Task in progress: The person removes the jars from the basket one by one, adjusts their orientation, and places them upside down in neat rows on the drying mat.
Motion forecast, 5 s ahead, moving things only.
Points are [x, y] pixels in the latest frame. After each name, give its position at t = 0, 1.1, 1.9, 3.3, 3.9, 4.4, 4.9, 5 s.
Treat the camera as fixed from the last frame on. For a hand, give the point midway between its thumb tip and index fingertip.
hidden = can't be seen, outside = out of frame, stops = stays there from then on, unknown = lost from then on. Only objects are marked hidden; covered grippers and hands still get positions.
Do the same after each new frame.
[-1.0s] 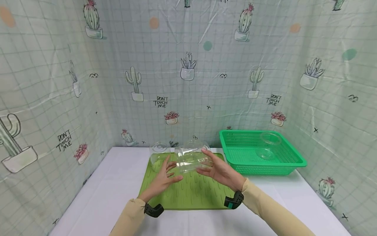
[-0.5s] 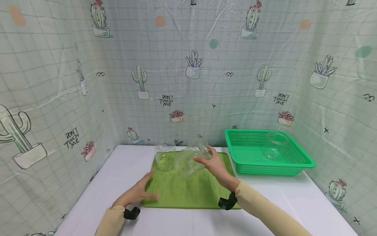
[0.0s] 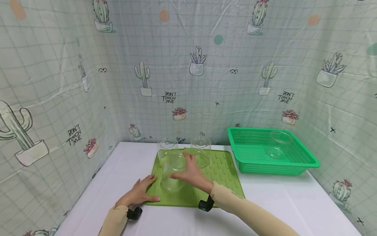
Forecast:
clear plastic jar: [279, 144] [279, 144] [279, 144] [279, 144] [279, 140] [277, 140] [275, 136] [273, 134]
right hand: [178, 161] [175, 164] [245, 143] unknown

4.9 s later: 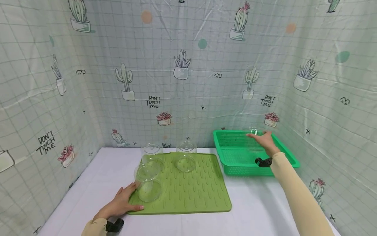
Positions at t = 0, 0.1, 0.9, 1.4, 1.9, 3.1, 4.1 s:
clear plastic jar: [257, 140] [255, 139] [212, 154] [201, 166] [202, 170] [198, 166] [197, 171]
left hand: [144, 193] [144, 193] [137, 155] [188, 151] [199, 160] [190, 163] [143, 193]
right hand: [257, 131] [253, 130] [213, 151] [204, 163] [202, 168] [212, 152] [201, 158]

